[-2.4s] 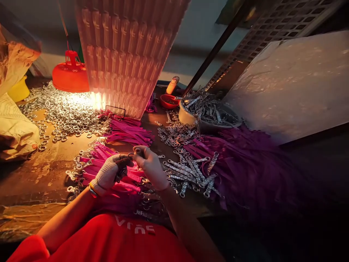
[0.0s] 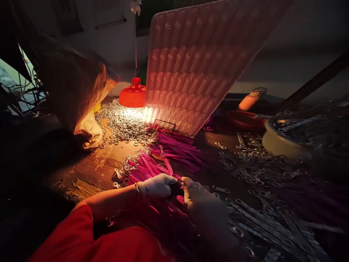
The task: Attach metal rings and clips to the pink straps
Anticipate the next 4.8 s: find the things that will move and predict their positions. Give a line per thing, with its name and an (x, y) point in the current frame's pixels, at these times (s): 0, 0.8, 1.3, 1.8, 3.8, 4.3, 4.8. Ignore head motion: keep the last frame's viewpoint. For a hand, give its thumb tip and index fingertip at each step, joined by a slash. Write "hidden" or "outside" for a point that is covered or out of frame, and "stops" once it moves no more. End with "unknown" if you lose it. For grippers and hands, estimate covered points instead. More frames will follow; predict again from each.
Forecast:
pink strap: hidden hidden hidden hidden (184, 141) (180, 147) (177, 142)
left hand: (170, 193)/(177, 195) (166, 183)/(167, 186) (177, 167)/(181, 172) unknown
right hand: (186, 186)/(182, 179) (181, 190)/(180, 188) (245, 196)/(243, 196) (188, 182)/(181, 177) (194, 185)/(193, 187) (196, 198)/(189, 191) (193, 192)/(188, 186)

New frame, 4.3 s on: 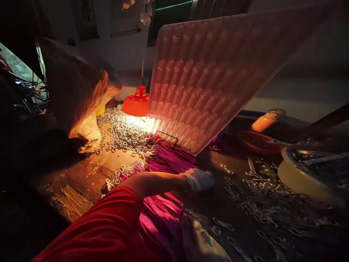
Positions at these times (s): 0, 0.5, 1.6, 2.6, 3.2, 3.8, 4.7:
metal clip with ring: (187, 214) (183, 213) (171, 212) hidden hidden hidden hidden
pink strap: (179, 164) (175, 159) (154, 188) hidden hidden hidden hidden
metal clip with ring: hidden hidden hidden hidden (225, 223) (185, 219) (184, 216)
left hand: (208, 187)/(207, 187) (211, 178)/(214, 177) (159, 216)/(161, 222) (157, 185)/(163, 182) (185, 218)/(186, 213) (179, 221)/(174, 228) (210, 187)/(210, 184)
right hand: (189, 229)/(182, 219) (186, 222)/(182, 213) (173, 217)/(172, 202) (237, 240)/(244, 245) (232, 224)/(227, 214) (187, 223)/(184, 214) (186, 222)/(180, 220)

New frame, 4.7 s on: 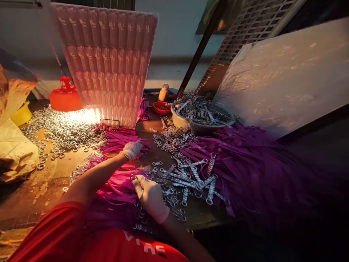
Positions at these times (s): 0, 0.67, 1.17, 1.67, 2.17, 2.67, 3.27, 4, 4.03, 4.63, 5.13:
metal clip with ring: (134, 178) (130, 174) (129, 190) (145, 187) hidden hidden hidden hidden hidden hidden hidden
pink strap: (123, 144) (114, 170) (114, 176) (112, 181) hidden hidden hidden hidden hidden hidden hidden
metal clip with ring: hidden hidden hidden hidden hidden (128, 179) (126, 189) (129, 180) (127, 181) (140, 168) (143, 168)
left hand: (144, 149)/(143, 147) (133, 185)/(130, 189) (128, 196)/(128, 202) unknown
right hand: (135, 180)/(133, 181) (133, 178)/(132, 174) (133, 196)/(134, 192) (140, 196)/(145, 191) (168, 175)/(165, 174) (131, 186)/(126, 178) (133, 184)/(129, 174) (129, 185)/(125, 176) (129, 185)/(124, 178) (143, 171)/(141, 173) (143, 169)/(140, 164)

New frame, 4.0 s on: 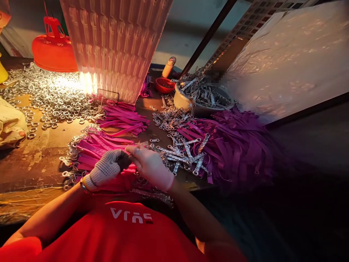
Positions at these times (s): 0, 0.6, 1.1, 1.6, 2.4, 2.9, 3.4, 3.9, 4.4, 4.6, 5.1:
metal clip with ring: (129, 151) (141, 141) (143, 142) (128, 151) (125, 149) (126, 157) (145, 154) hidden hidden hidden hidden
pink strap: hidden (122, 116) (120, 122) (105, 144) (113, 142) (115, 144) (112, 144) hidden hidden hidden hidden
metal clip with ring: hidden hidden hidden hidden hidden hidden hidden (159, 153) (124, 150) (127, 149) (125, 152)
left hand: (130, 160)/(128, 164) (143, 127)/(142, 129) (135, 131)/(137, 133) (121, 156)/(125, 155) (124, 160)/(124, 162) (126, 158)/(125, 163) (80, 133)/(88, 129) (129, 151)/(133, 151) (129, 161)/(130, 147) (127, 155)/(127, 160) (122, 156)/(124, 150)
right hand: (130, 156)/(125, 149) (145, 143)/(141, 146) (144, 142)/(140, 138) (131, 152)/(126, 148) (127, 151)/(124, 147) (127, 160)/(130, 156) (136, 157)/(143, 157) (161, 147)/(160, 147) (124, 157)/(118, 150) (129, 148)/(127, 142) (122, 151)/(123, 150)

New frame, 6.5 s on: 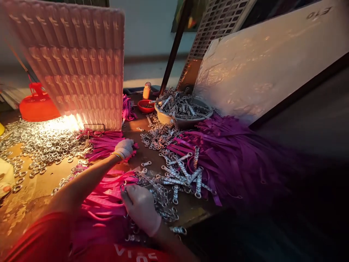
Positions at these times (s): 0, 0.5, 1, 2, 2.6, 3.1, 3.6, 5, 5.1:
metal clip with ring: (124, 188) (127, 166) (117, 179) (108, 195) hidden hidden hidden hidden hidden
pink strap: (112, 146) (107, 147) (102, 167) (100, 178) hidden hidden hidden hidden hidden
metal clip with ring: hidden hidden hidden hidden (163, 173) (107, 186) (105, 183) (122, 184) (122, 184)
left hand: (136, 149)/(136, 149) (125, 154)/(123, 157) (114, 187)/(113, 193) (105, 204)/(106, 209) (106, 176)/(110, 177) (110, 193)/(109, 181) (99, 184)/(105, 179) unknown
right hand: (124, 190)/(127, 197) (131, 170)/(126, 165) (122, 185)/(120, 180) (110, 203)/(113, 199) (162, 172)/(161, 172) (104, 191)/(106, 182) (100, 189)/(105, 181) (121, 187)/(122, 190) (122, 186)/(121, 189)

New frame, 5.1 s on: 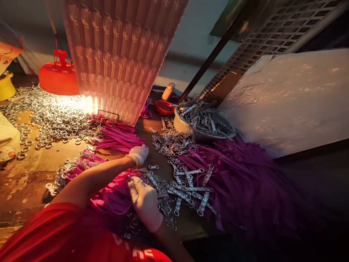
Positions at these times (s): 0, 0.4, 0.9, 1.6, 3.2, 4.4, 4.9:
metal clip with ring: (131, 180) (133, 169) (129, 172) (123, 181) hidden hidden hidden
pink strap: (123, 144) (114, 143) (113, 156) (112, 161) hidden hidden hidden
metal clip with ring: hidden hidden hidden hidden (161, 166) (128, 186) (131, 183)
left hand: (149, 144)/(147, 142) (137, 153)/(136, 155) (129, 171)/(122, 179) (123, 188)/(119, 194) unknown
right hand: (131, 182)/(128, 183) (135, 174)/(131, 167) (130, 176)/(128, 168) (125, 189)/(128, 178) (162, 171)/(164, 171) (128, 188)/(126, 189) (129, 185)/(130, 186)

